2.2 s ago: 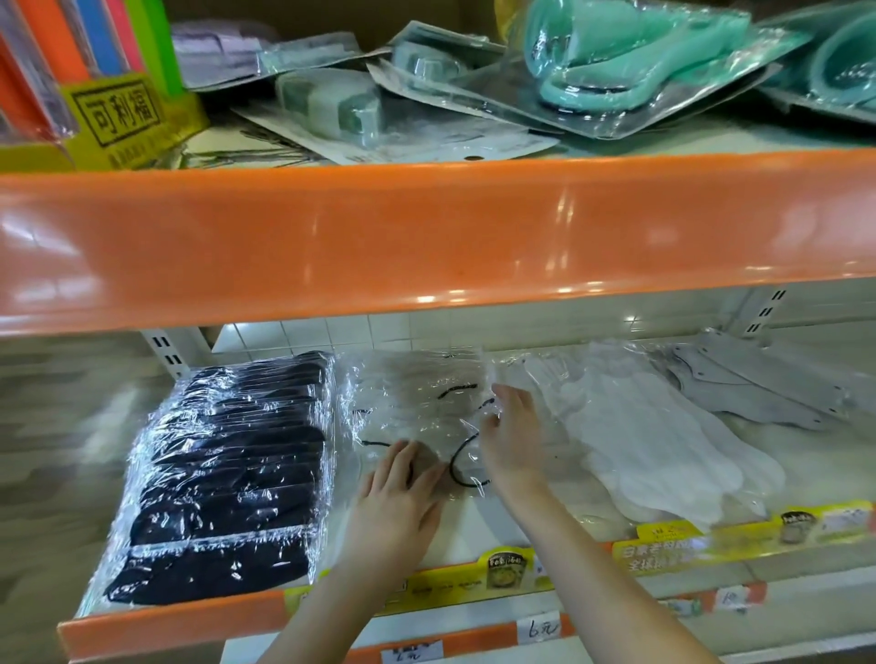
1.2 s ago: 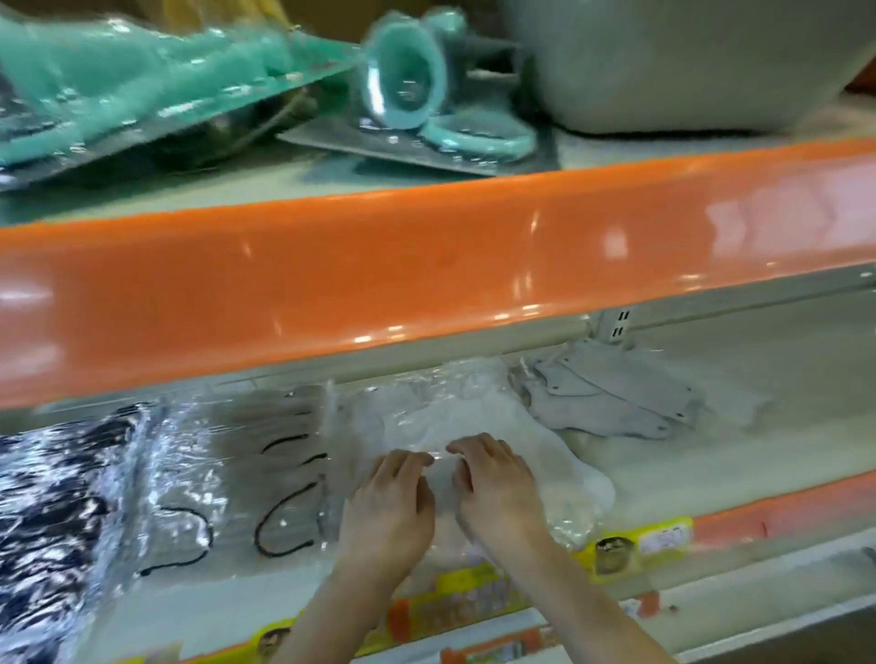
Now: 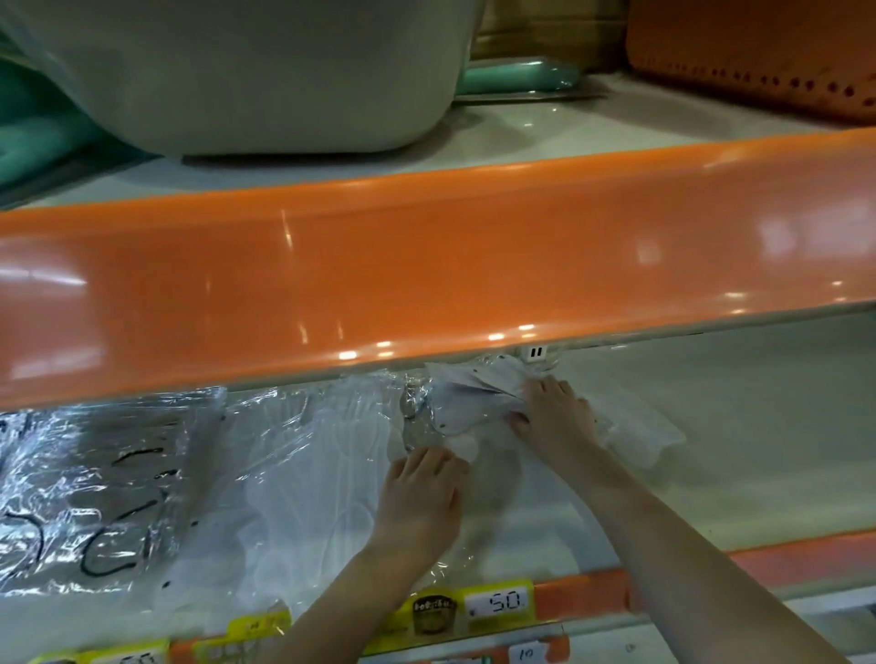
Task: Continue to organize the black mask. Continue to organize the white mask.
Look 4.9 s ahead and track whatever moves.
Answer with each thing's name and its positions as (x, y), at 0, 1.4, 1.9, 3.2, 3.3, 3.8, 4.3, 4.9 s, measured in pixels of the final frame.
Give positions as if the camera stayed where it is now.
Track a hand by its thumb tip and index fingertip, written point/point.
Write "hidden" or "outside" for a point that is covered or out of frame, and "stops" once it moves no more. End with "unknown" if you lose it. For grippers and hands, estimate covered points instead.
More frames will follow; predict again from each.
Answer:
black wrapped mask: (500, 390) (395, 465) (332, 451) outside outside outside outside outside
left hand: (451, 489)/(465, 482) (363, 469)/(353, 465) (311, 435)/(316, 426) outside outside outside outside outside/(35, 575)
right hand: (512, 407)/(528, 385) (414, 471)/(416, 429) (370, 475)/(369, 453) outside outside outside outside (57, 601)/(62, 573)

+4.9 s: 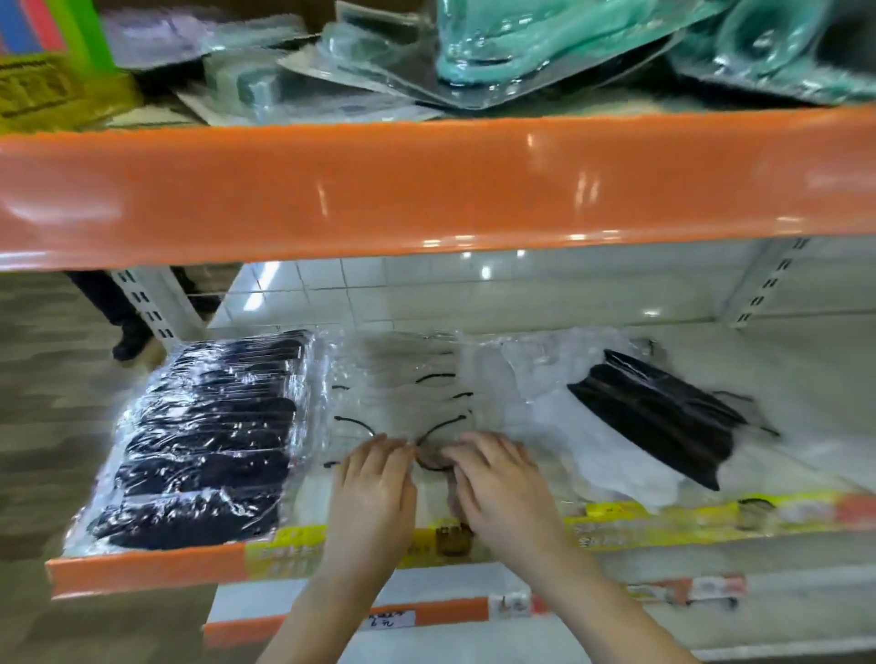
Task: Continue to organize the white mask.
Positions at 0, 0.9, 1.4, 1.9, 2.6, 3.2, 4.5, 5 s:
black wrapped mask: (646, 431) (667, 423) (662, 419) (647, 406) (359, 432) (197, 509) (192, 521) (192, 521)
left hand: (401, 475)/(411, 459) (628, 452)/(629, 431) (621, 452)/(627, 424) (596, 409)/(603, 395) (321, 444)/(337, 419) (136, 523)/(171, 481) (434, 466)/(441, 449) (630, 455)/(640, 426)
right hand: (460, 475)/(445, 457) (655, 485)/(667, 435) (677, 468)/(668, 448) (676, 451)/(649, 415) (429, 457)/(404, 424) (291, 519)/(246, 481) (487, 471)/(474, 464) (711, 452)/(692, 435)

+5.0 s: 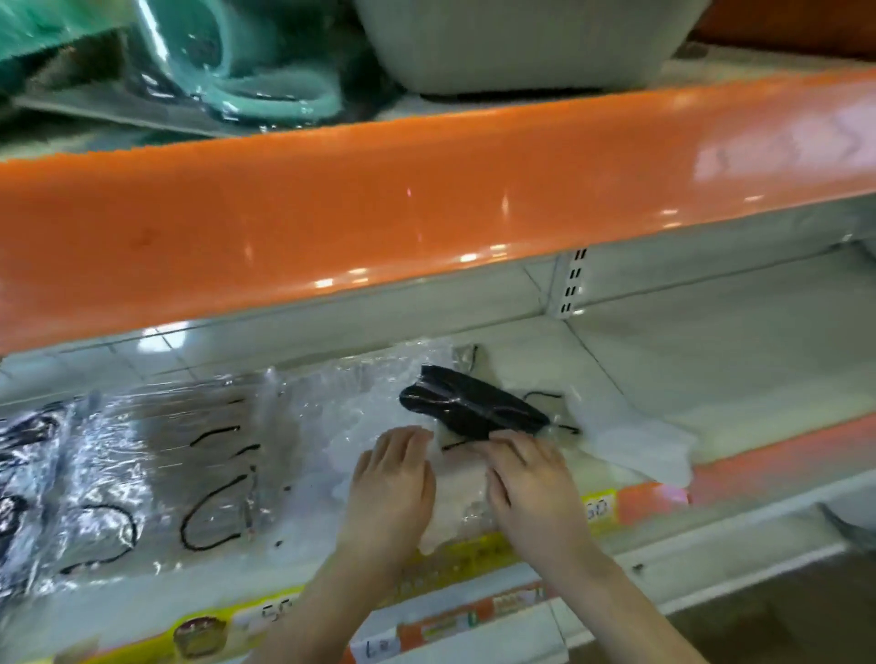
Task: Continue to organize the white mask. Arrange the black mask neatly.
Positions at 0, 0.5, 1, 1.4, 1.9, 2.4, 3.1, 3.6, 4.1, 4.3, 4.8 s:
black wrapped mask: (472, 403) (475, 405) (466, 389) (446, 424) (357, 457) (161, 534) outside outside outside outside outside
left hand: (421, 486)/(428, 452) (537, 466)/(489, 437) (489, 390)/(482, 386) (412, 435)/(432, 433) (304, 454)/(321, 441) (146, 562)/(144, 534) outside outside outside outside outside
right hand: (493, 470)/(481, 452) (554, 449)/(575, 436) (579, 422)/(592, 417) (534, 446)/(550, 423) (444, 467)/(423, 453) (268, 506)/(238, 483) outside outside outside outside outside

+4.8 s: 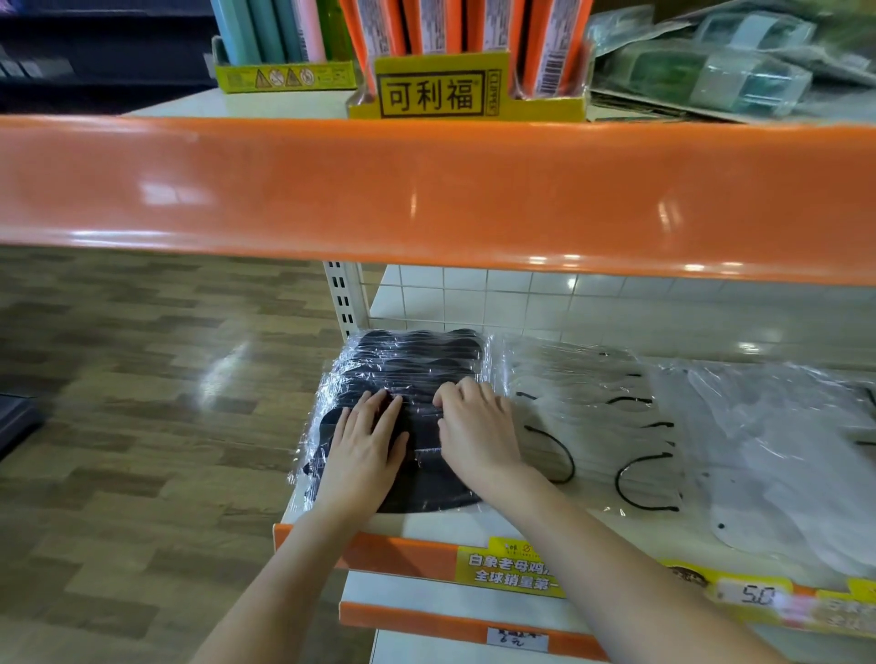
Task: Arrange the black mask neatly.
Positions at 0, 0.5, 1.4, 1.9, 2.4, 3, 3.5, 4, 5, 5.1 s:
gray mask with black loops: outside outside outside outside outside (874, 488) (745, 470) (608, 484) (592, 467) (594, 466)
left hand: (402, 432)/(394, 406) (393, 444)/(398, 398) (670, 482)/(658, 462) (830, 500)/(803, 484) outside/(851, 496) (862, 500)/outside (746, 439)/(733, 442) (596, 489)/(594, 474) (580, 488)/(574, 464) (579, 486)/(573, 462)
right hand: (441, 416)/(437, 398) (406, 505)/(421, 462) (700, 477)/(693, 458) outside/(861, 477) (874, 523)/outside outside (832, 546)/(798, 495) (673, 550)/(650, 509) (625, 520)/(627, 485) (623, 510)/(625, 483)

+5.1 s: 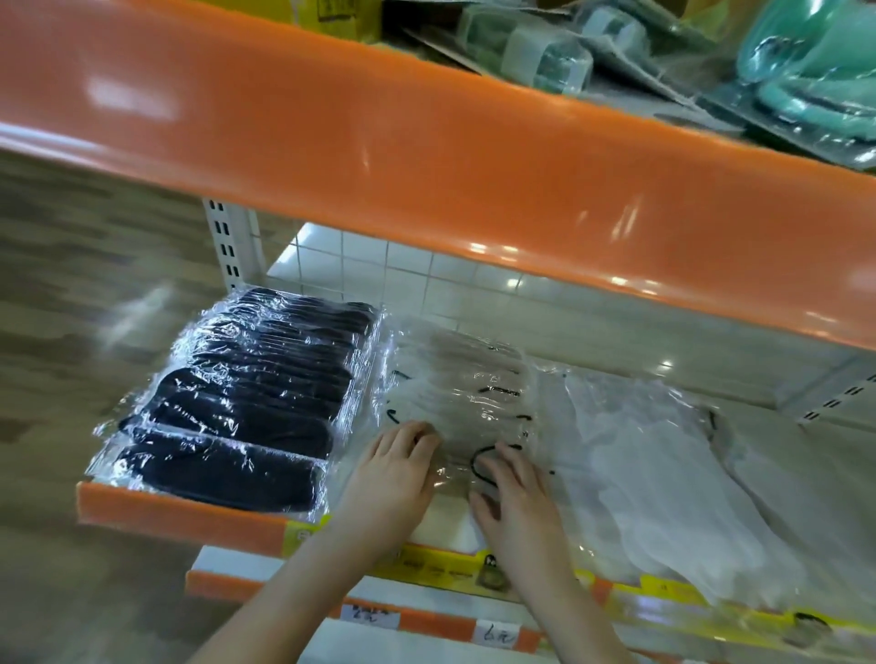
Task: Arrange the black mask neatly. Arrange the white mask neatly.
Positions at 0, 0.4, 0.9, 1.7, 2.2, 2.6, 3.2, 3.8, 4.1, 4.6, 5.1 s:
gray mask with black loops: (720, 438) (720, 438) (720, 438) (720, 438) (720, 438) (720, 438) (719, 456) (710, 448) (709, 453) (765, 420) (713, 417)
bunch of white wrapped masks: (677, 507) (677, 507) (677, 507) (677, 507) (699, 507) (718, 494) (686, 473) (674, 456) (668, 449) (644, 451) (628, 454)
left hand: (430, 472)/(435, 448) (506, 478)/(509, 457) (657, 517)/(653, 506) (786, 568)/(755, 492) (694, 471)/(676, 449) (772, 539)/(738, 447) (688, 490)/(668, 447) (673, 466)/(671, 450) (662, 457)/(667, 444) (648, 465)/(645, 450) (678, 465)/(630, 425)
right hand: (472, 499)/(480, 474) (552, 482)/(521, 459) (708, 529)/(682, 507) (795, 539)/(781, 531) (757, 544)/(766, 529) (760, 504)/(759, 460) (753, 502)/(737, 478) (719, 481)/(701, 468) (710, 494)/(730, 459) (796, 466)/(795, 454) (740, 452)/(754, 418)

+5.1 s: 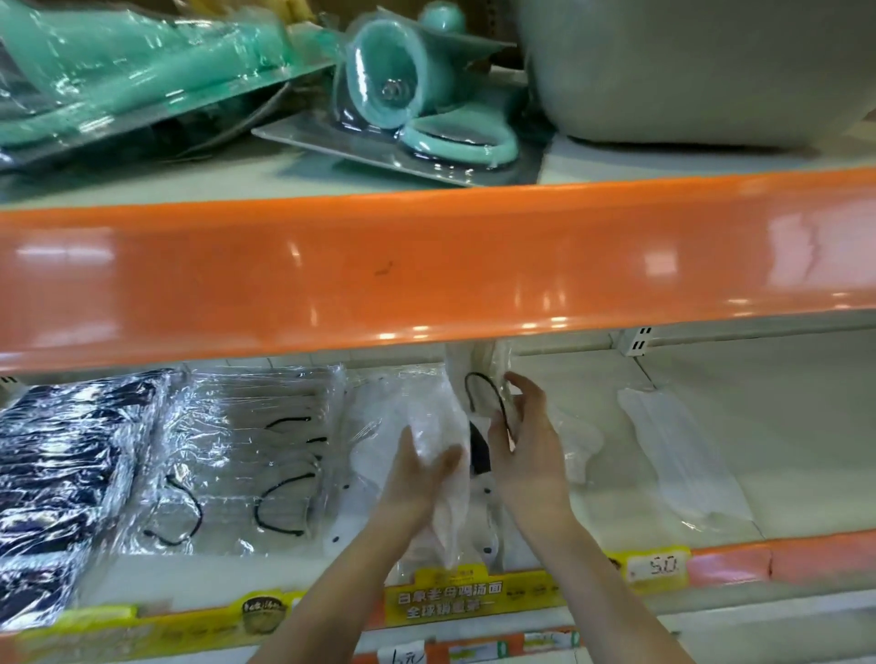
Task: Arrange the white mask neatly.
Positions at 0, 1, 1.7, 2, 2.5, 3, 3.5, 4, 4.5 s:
gray mask with black loops: (485, 383) (262, 391) (223, 523) (212, 519) (231, 510) (226, 499) stops
bunch of white wrapped masks: (418, 445) (414, 440) (415, 465) (415, 465) (415, 465) (427, 443) (451, 423) (458, 445) (458, 441)
left hand: (458, 442)/(426, 414) (258, 418)/(247, 421) (179, 504)/(198, 527) (200, 508)/(214, 527) (248, 537)/(256, 519) (318, 508)/(323, 488) (402, 506)/(410, 489) (422, 479)/(424, 475) (457, 472)/(479, 439)
right hand: (495, 414)/(501, 376) (360, 435)/(354, 399) (269, 564)/(261, 511) (270, 552)/(259, 530) (253, 539)/(254, 513) (363, 510)/(406, 446) (438, 460)/(465, 433) (481, 410)/(487, 449) (451, 449)/(462, 406)

